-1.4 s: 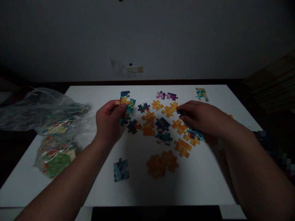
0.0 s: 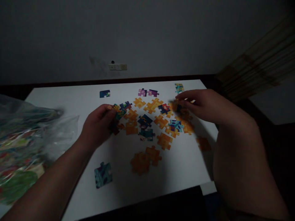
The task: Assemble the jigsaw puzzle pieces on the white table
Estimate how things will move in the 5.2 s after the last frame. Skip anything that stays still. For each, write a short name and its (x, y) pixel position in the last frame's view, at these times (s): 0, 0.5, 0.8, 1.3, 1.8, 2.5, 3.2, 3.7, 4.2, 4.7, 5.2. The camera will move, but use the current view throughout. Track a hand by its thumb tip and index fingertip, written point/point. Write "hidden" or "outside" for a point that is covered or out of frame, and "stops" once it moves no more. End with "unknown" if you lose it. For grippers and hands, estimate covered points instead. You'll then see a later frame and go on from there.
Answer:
teal and purple leaf-patterned puzzle piece: (175, 126) (179, 127) (191, 143) (183, 154) stops
orange puzzle piece: hidden hidden hidden hidden (148, 166) (127, 146) stops
orange puzzle piece: (165, 141) (165, 141) (165, 141) (165, 141) (165, 141) (165, 141) (165, 141) (165, 141) (158, 143) (157, 149) (157, 149)
left hand: (118, 111)/(113, 114) (121, 112)/(113, 113) (121, 111)/(113, 113) (119, 112)/(112, 113) (117, 113)/(112, 115) (115, 112)/(113, 116) (122, 117)/(115, 114) stops
right hand: (182, 102)/(175, 101) (184, 134)/(175, 126) (195, 146)/(186, 136) (142, 176)/(144, 154) (150, 175)/(144, 163) (142, 148)/(139, 144) (186, 161)/(186, 145) (204, 161)/(196, 148) (161, 165)/(156, 146) (180, 151)/(173, 139) (184, 139)/(175, 128)

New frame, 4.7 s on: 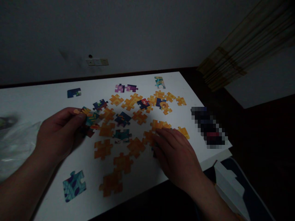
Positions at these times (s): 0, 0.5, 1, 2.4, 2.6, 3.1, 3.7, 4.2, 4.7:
teal and yellow patterned puzzle piece: (90, 115) (89, 117) (89, 117) (90, 118) (92, 119) (90, 116) (94, 122) (113, 128) (112, 132)
navy and orange puzzle piece: (161, 103) (161, 103) (161, 103) (157, 109) (157, 102) (144, 91) stops
navy puzzle piece with red figure: (143, 104) (143, 104) (143, 104) (143, 104) (143, 104) (140, 104) (151, 86) (149, 83) (148, 85)
left hand: (90, 121)/(82, 116) (90, 121)/(82, 116) (90, 122)/(82, 116) (91, 119)/(84, 118) (90, 119)/(83, 119) (88, 118)/(81, 118) (87, 118)/(86, 114) (99, 125)/(102, 122) (76, 120)/(87, 114)
right hand: (159, 146)/(152, 135) (163, 134)/(155, 124) (165, 139)/(161, 132) (162, 114)/(161, 114) (159, 106)/(160, 104) (141, 101)/(143, 101) (150, 84)/(153, 93) (149, 86)/(150, 91) (149, 89)/(153, 95)

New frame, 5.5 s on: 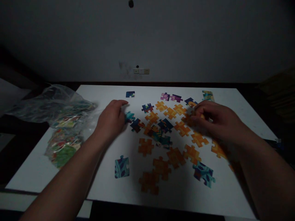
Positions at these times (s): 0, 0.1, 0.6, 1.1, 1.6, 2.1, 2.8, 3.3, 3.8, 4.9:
navy puzzle piece with red figure: (192, 112) (190, 114) (187, 112) (187, 113) (190, 115) (186, 120) (186, 119) (237, 93) (232, 114) (213, 119)
turquoise puzzle piece: (130, 116) (129, 117) (128, 117) (126, 114) (129, 113) (128, 115) (131, 112) (129, 112) (128, 113) (129, 109)
left hand: (122, 112)/(128, 105) (122, 112)/(128, 106) (130, 121)/(130, 114) (130, 119)/(130, 112) (130, 113)/(133, 112) stops
right hand: (190, 118)/(200, 122) (189, 121)/(193, 121) (191, 120)/(185, 121) (190, 120)/(185, 120) (191, 117)/(187, 113) (189, 122)/(185, 118) (185, 123)/(182, 121) (225, 99)/(216, 96) (223, 119)/(208, 110) (208, 123)/(197, 118)

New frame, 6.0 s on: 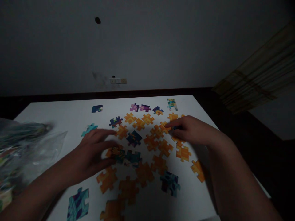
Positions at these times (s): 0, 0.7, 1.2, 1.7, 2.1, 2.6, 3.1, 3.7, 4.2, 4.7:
teal and yellow patterned puzzle piece: (117, 154) (115, 145) (116, 146) (119, 148) (120, 146) (99, 124) (83, 114) (75, 112) (71, 111) (112, 146)
navy puzzle piece with red figure: (175, 128) (179, 118) (190, 109) (183, 126) (182, 133) stops
left hand: (114, 157)/(119, 147) (113, 149)/(113, 146) (110, 145)/(111, 150) (115, 149)/(117, 144) (115, 147)/(116, 142) (90, 126)/(93, 127) (70, 117)/(72, 120) (63, 115)/(66, 116) (54, 114)/(61, 116) (104, 141)/(103, 147)
right hand: (173, 132)/(163, 129) (179, 120)/(174, 117) (189, 108)/(187, 103) (181, 123)/(178, 124) (180, 127)/(176, 128) unknown

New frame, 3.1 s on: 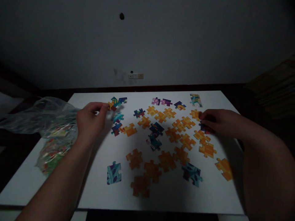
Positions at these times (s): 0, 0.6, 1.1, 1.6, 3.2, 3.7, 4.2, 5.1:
teal and yellow patterned puzzle piece: (114, 103) (107, 101) (104, 100) (137, 133) (138, 140) stops
turquoise puzzle piece: (118, 117) (118, 117) (118, 117) hidden (123, 118) (132, 122) (132, 121) (193, 106)
left hand: (106, 104)/(106, 107) (100, 103)/(101, 104) (95, 101)/(98, 103) (132, 127)/(131, 132) (125, 124)/(125, 108) (133, 132)/(128, 114) (136, 134)/(129, 115) (140, 137)/(147, 129)

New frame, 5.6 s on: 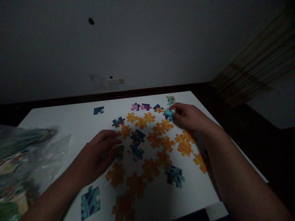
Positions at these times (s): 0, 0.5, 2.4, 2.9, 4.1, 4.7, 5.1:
left hand: (116, 149)/(122, 142) (118, 149)/(123, 143) (121, 155)/(126, 151) (110, 142)/(116, 140) (123, 148)/(125, 129) (118, 140)/(121, 125) (110, 135)/(115, 123)
right hand: (173, 115)/(169, 112) (208, 119)/(199, 117) (177, 146)/(175, 144) (172, 129)/(172, 127) (148, 144)/(145, 141) (145, 146)/(136, 142) (147, 141)/(137, 141)

